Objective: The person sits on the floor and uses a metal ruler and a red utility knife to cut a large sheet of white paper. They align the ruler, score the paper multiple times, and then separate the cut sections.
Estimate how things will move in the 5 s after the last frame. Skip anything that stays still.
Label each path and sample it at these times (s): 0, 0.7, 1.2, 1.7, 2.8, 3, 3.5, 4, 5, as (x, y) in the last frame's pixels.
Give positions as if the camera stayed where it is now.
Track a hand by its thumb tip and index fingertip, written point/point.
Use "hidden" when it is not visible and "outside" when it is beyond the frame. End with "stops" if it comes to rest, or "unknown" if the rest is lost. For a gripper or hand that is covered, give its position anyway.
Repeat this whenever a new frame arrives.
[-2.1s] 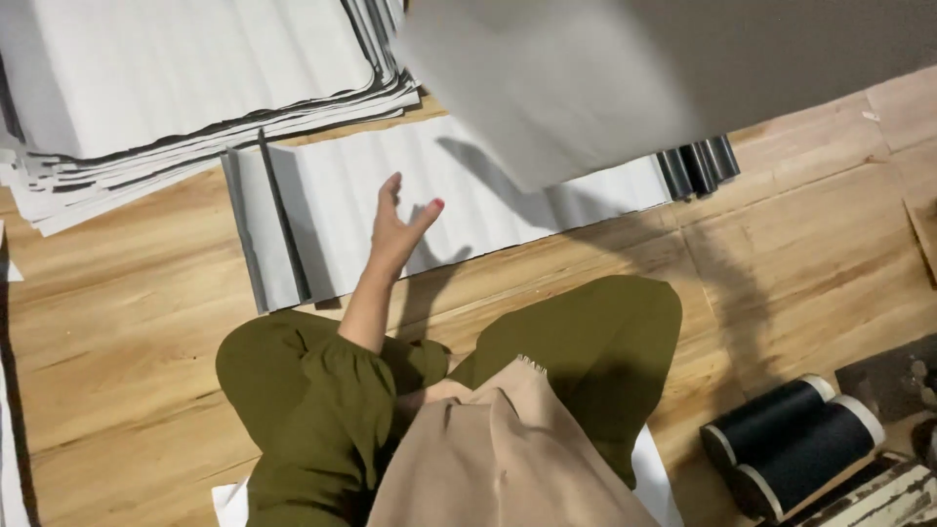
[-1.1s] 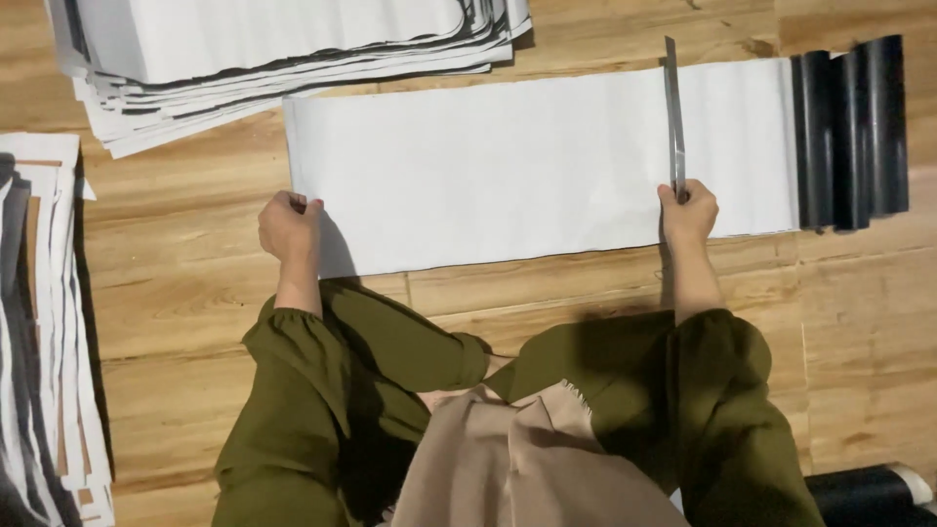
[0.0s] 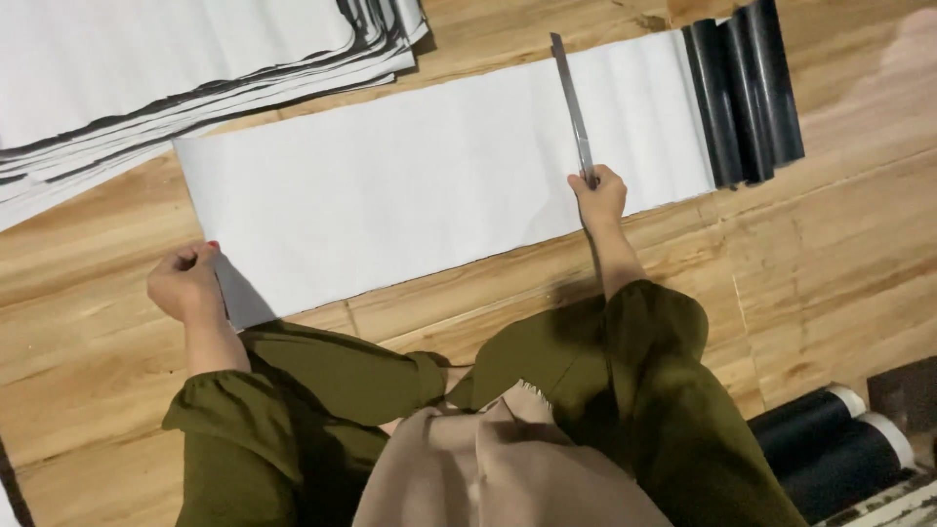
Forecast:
white paper sheet: (398, 193) (382, 194) (313, 230) (314, 227) (311, 231) (314, 224) (298, 237) (289, 238) (289, 238)
metal ruler: (584, 154) (572, 159) (510, 182) (511, 180) (513, 179) (517, 174) (462, 195) (468, 216) (485, 188)
left hand: (205, 254)/(211, 255) (193, 253)/(190, 267) (120, 310)/(118, 314) (122, 305)/(126, 311) (447, 236)/(427, 189) (451, 239)/(428, 188) (456, 240)/(430, 185) (444, 228)/(444, 173) (434, 234)/(452, 178)
right hand: (574, 179)/(580, 183) (557, 185)/(567, 187) (494, 208)/(507, 213) (495, 208)/(510, 211) (500, 213)/(512, 215) (507, 204)/(515, 211) (494, 230)/(497, 226) (474, 246)/(485, 237) (492, 226)/(498, 198)

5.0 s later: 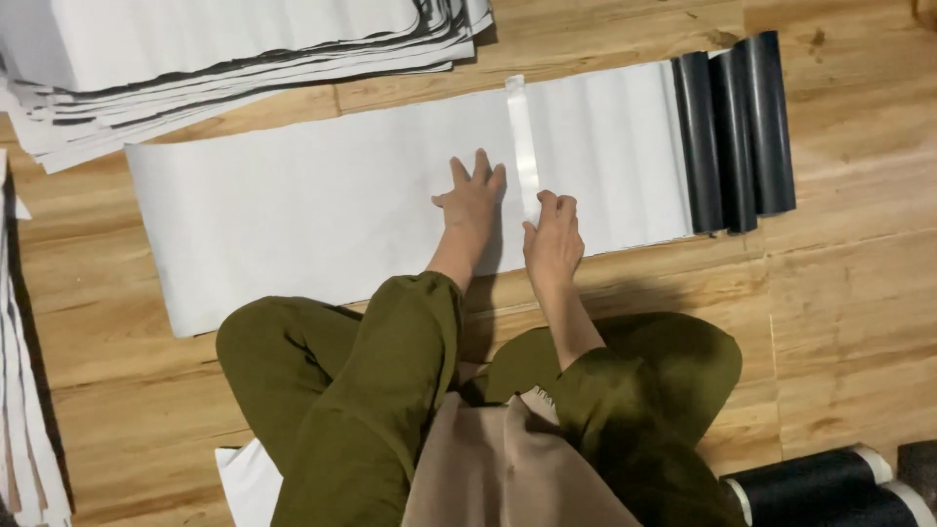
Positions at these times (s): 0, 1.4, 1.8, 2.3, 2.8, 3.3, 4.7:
left hand: (470, 226)/(497, 173) (225, 284)/(175, 226) (181, 253)/(159, 258) (193, 245)/(180, 250) (196, 248)/(183, 251) (191, 247)/(179, 251) (184, 243)/(123, 249)
right hand: (530, 226)/(540, 200) (485, 256)/(502, 193) (485, 258)/(501, 192) (486, 258)/(503, 192) (488, 257)/(505, 193) (491, 256)/(507, 193) (492, 251)/(504, 182)

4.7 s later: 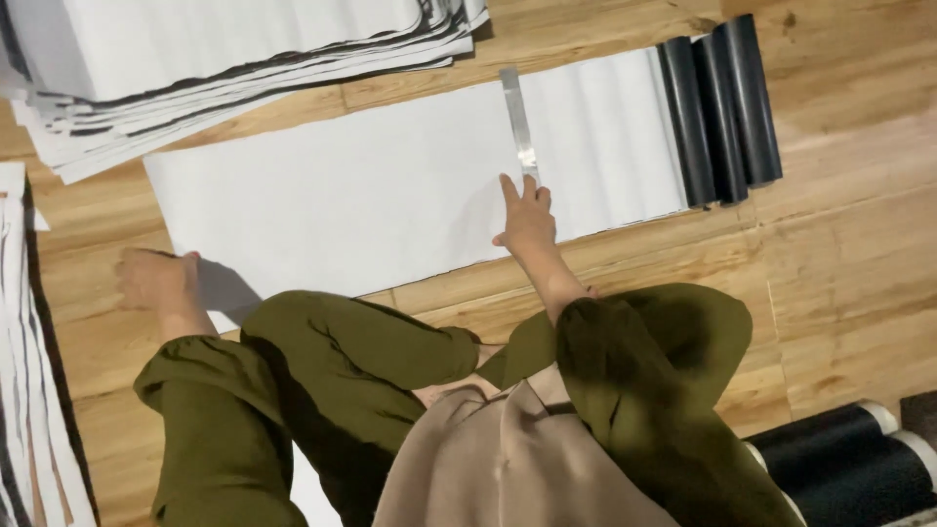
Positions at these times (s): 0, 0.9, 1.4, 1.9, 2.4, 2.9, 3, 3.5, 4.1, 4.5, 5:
left hand: (197, 253)/(138, 262) (498, 189)/(490, 154) (474, 222)/(461, 156) (280, 285)/(220, 207) (248, 270)/(179, 230) (180, 244)/(177, 241) (178, 238)/(173, 237) (185, 238)/(184, 235) (180, 233)/(180, 232) (190, 231)/(184, 231) (189, 236)/(185, 234)
right hand: (496, 241)/(504, 175) (499, 240)/(508, 180) (498, 244)/(506, 182) (499, 244)/(506, 183) (494, 245)/(504, 184) (494, 245)/(504, 184) (495, 245)/(505, 183) (498, 245)/(507, 183) (545, 210)/(557, 190) (569, 201)/(577, 188) (559, 209)/(571, 192)

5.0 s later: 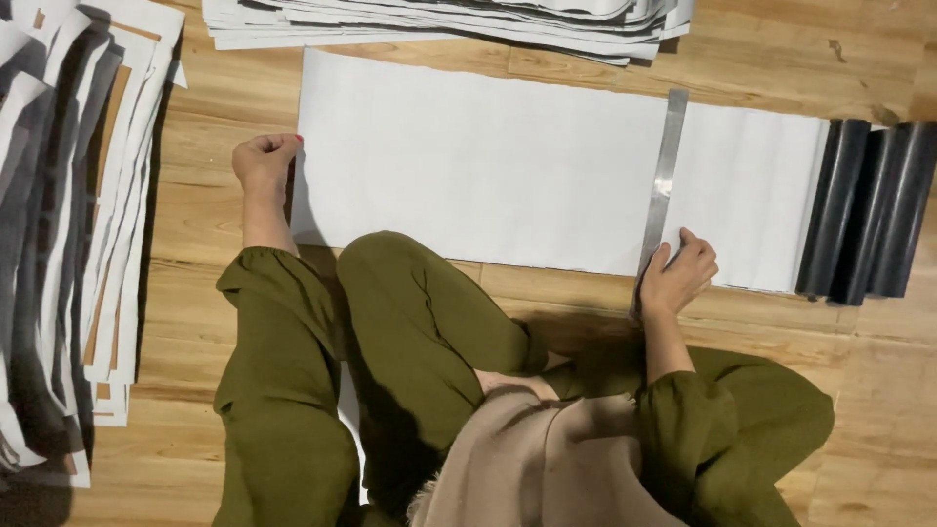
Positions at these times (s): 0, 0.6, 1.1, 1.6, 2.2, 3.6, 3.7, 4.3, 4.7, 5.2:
white paper sheet: (480, 168) (470, 167) (464, 169) (460, 168) stops
left hand: (297, 143)/(293, 139) (294, 142)/(293, 140) (288, 142)/(281, 143) (279, 143)/(277, 160) (281, 142)/(281, 156) (602, 211)/(592, 161) (602, 212)/(599, 167) (592, 227)/(606, 182) (596, 221)/(630, 192) (600, 219)/(635, 197)
right hand: (663, 247)/(683, 235) (658, 243)/(680, 229) (531, 233)/(547, 193) (550, 233)/(577, 192) (563, 239)/(612, 197) (566, 244)/(613, 200) (567, 245)/(612, 201) (592, 258)/(616, 216) (620, 277)/(642, 247) (630, 271)/(648, 241)

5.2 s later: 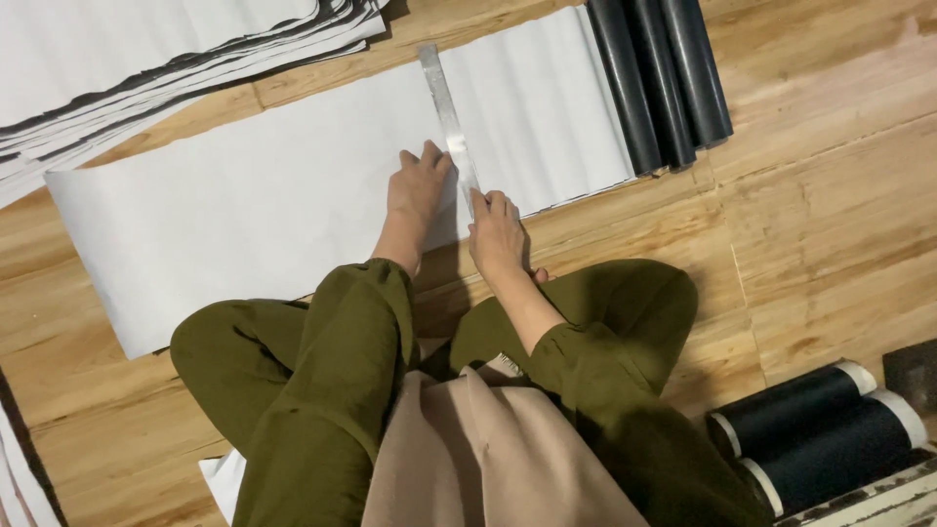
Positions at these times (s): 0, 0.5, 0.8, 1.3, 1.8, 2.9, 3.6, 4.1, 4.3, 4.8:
left hand: (420, 196)/(444, 160) (414, 200)/(443, 160) (415, 200)/(444, 158) (415, 198)/(447, 156) (416, 200)/(449, 161) (473, 209)/(455, 136) (473, 207)/(450, 126) stops
right hand: (473, 229)/(475, 194) (473, 230)/(475, 194) (474, 229)/(475, 193) (473, 230)/(475, 192) (473, 230)/(476, 193) (483, 288)/(485, 255) (723, 259)/(752, 236) (478, 336)/(477, 291) (514, 305)/(501, 266) (701, 306)/(711, 292)

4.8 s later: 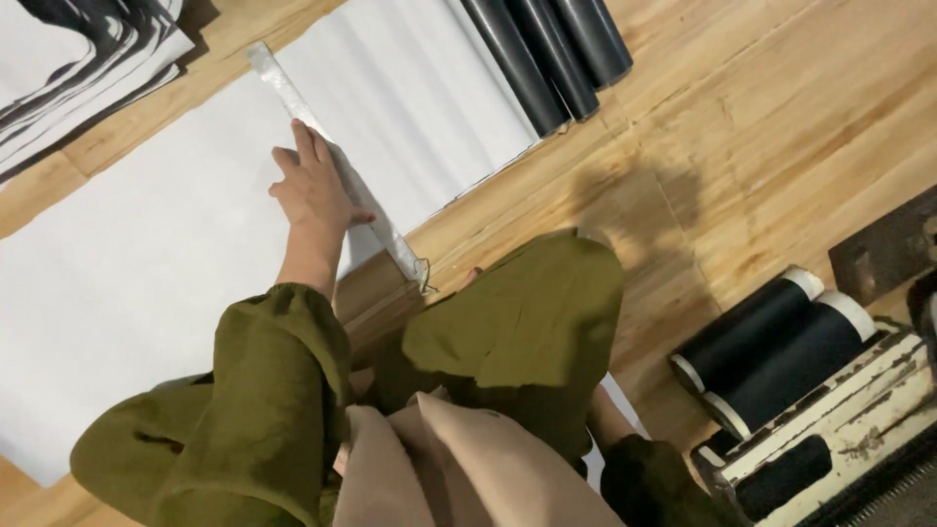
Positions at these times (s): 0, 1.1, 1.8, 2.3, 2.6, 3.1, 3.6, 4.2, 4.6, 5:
red utility knife: hidden (439, 168) (320, 141) (352, 169) (353, 158) (307, 97) (301, 104) (300, 98) (312, 112) (326, 101)
left hand: (369, 222)/(311, 134) (376, 223)/(306, 121) (372, 222)/(304, 121) (370, 222)/(303, 120) (371, 222)/(304, 120) (374, 221)/(303, 117) (373, 219)/(302, 117) (370, 218)/(304, 120) (359, 214)/(302, 120) (368, 198)/(306, 117)
right hand: (631, 275)/(638, 258) (404, 185)/(412, 146) (299, 140)/(316, 119) (359, 193)/(348, 149) (350, 182)/(346, 136) (321, 125)/(299, 72) (311, 130)/(294, 80) (315, 126)/(292, 76) (325, 141)/(307, 92) (331, 130)/(336, 85)

